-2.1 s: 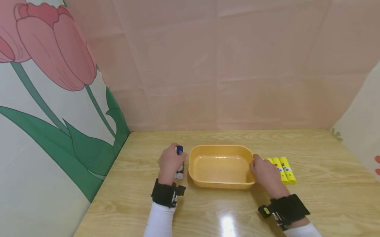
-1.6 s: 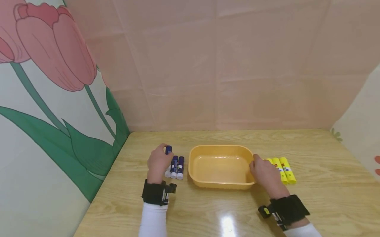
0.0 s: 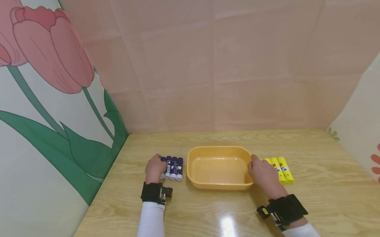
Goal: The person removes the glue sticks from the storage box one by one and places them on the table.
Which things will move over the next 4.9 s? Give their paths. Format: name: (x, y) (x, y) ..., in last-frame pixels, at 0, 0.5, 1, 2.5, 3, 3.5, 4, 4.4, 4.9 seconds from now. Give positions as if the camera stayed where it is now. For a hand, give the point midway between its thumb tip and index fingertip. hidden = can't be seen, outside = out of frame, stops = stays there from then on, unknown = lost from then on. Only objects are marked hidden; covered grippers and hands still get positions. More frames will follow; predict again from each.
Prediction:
dark blue glue stick: (162, 167) (165, 167) hidden (158, 168) (157, 169) (152, 169) (154, 169) hidden hidden
dark blue glue stick: (173, 168) (178, 168) (182, 168) (177, 168) stops
left hand: (172, 160) (177, 156) (186, 158) (186, 160) (187, 161) (182, 161) (181, 160) (183, 160) (184, 161)

